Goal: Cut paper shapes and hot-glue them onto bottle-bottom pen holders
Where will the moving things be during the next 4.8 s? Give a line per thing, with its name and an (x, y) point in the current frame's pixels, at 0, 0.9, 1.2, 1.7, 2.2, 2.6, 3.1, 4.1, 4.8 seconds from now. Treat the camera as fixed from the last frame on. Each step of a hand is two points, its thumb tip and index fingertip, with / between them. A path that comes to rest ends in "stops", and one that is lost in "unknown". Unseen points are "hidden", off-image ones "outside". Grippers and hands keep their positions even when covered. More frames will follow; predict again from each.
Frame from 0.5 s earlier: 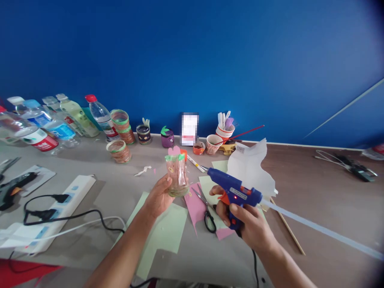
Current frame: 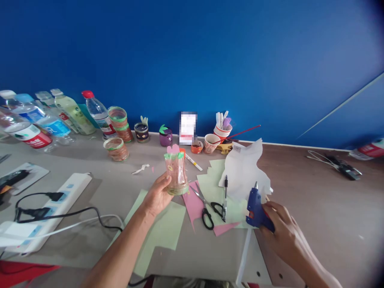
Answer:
blue hot glue gun: (256, 210) (285, 213) (271, 213) stops
right hand: (265, 222)/(261, 208) (281, 223)/(287, 213) (271, 222)/(276, 215) (271, 221)/(278, 216) (273, 223)/(279, 218) (263, 210)/(260, 197) (197, 194)/(193, 195) (192, 192)/(188, 194) (198, 170)/(194, 172)

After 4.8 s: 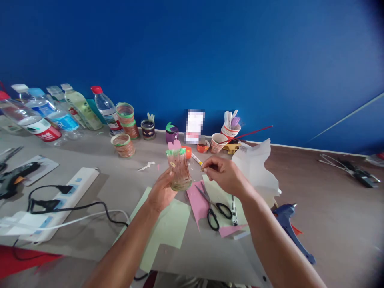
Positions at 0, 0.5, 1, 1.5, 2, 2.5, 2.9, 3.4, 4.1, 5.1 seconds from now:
bottle pen holder with pink heart: (178, 168) (180, 168) (181, 168) (181, 169) (181, 169) (182, 169) (179, 169) (179, 169) (178, 165) (174, 158)
tiny paper cutout: (203, 169) (188, 163) (185, 163) (185, 164) (186, 164) hidden hidden hidden hidden hidden
left hand: (175, 172)/(184, 164) (175, 172)/(186, 165) (176, 173)/(185, 168) (177, 173)/(187, 167) (179, 174)/(188, 167) (179, 173)/(190, 165) (175, 172)/(185, 168) (176, 172)/(186, 168) (174, 169)/(181, 163) (172, 170)/(172, 156)
right hand: (205, 170)/(202, 171) (196, 164)/(189, 164) (191, 166)/(185, 167) (193, 166)/(185, 168) (192, 166)/(187, 169) (191, 166)/(188, 168) (195, 167)/(186, 170) (193, 168)/(182, 170) (190, 163)/(186, 160) (177, 176)/(177, 161)

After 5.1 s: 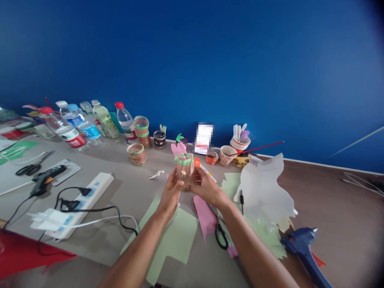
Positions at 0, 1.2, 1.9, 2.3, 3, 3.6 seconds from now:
bottle pen holder with pink heart: (184, 169) (159, 123) stops
left hand: (182, 180)/(182, 166) (183, 178)/(186, 180) stops
right hand: (186, 186)/(187, 171) (156, 132)/(164, 125) (154, 132)/(165, 126) (155, 135)/(167, 124) (187, 153)/(193, 140) (187, 151)/(193, 139)

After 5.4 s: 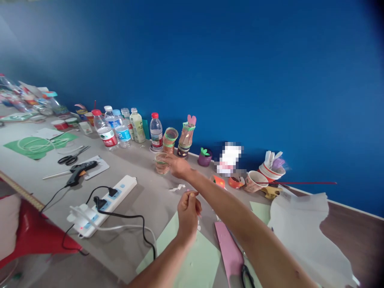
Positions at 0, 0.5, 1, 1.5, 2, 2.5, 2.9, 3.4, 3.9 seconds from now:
short brown pen holder with green rim: (161, 164) (166, 165) (222, 185) (224, 226) (226, 249) (230, 253) (230, 249) (218, 222) (217, 219)
black-handled scissors: (246, 270) (246, 270) (246, 270) (246, 270) (246, 270) (246, 270) (246, 270) (246, 270) (245, 260)
left hand: (194, 190)/(198, 196) (194, 190)/(198, 196) (196, 192)/(200, 195) (215, 203)/(226, 205) (216, 207)/(231, 216) (224, 217)/(233, 220) (222, 217)/(230, 213) (211, 200)/(213, 196) (210, 199)/(210, 194)

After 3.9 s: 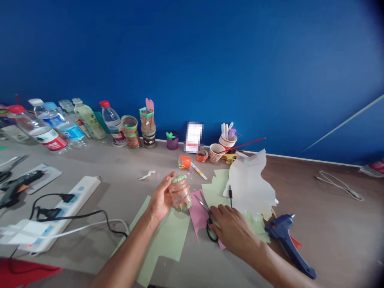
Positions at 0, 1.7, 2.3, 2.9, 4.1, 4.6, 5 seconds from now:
black-handled scissors: (210, 218) (221, 220) (211, 216) (208, 215) (216, 214) (209, 201) (207, 204)
right hand: (215, 223)/(212, 217) (223, 227)/(213, 214) (218, 223)/(200, 220) (214, 222)/(198, 220) (224, 215)/(205, 218) (213, 213)/(209, 197) (216, 210)/(209, 200)

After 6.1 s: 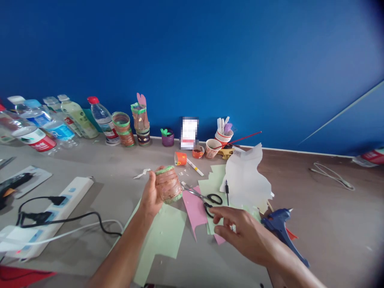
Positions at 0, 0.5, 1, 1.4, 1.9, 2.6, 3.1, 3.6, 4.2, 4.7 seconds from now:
notched light green paper sheet: (162, 232) (162, 232) (162, 232) (162, 232) (162, 232) (162, 232) (162, 232) (154, 242) (167, 237) (205, 228)
left hand: (153, 171)/(163, 166) (161, 173)/(155, 164) (157, 173)/(156, 164) (158, 174)/(157, 165) (153, 175)/(155, 169) (151, 175)/(155, 171) (151, 177)/(155, 170) (150, 176)/(154, 170) (153, 178)/(156, 168) (175, 193)/(174, 179)
right hand: (218, 226)/(208, 215) (253, 197)/(251, 188) (233, 206)/(228, 200) (214, 188)/(209, 184) (208, 202)/(201, 198) (199, 219)/(191, 206) (170, 234)/(171, 216) (163, 233)/(162, 212) (185, 211)/(173, 202) (225, 202)/(216, 192)

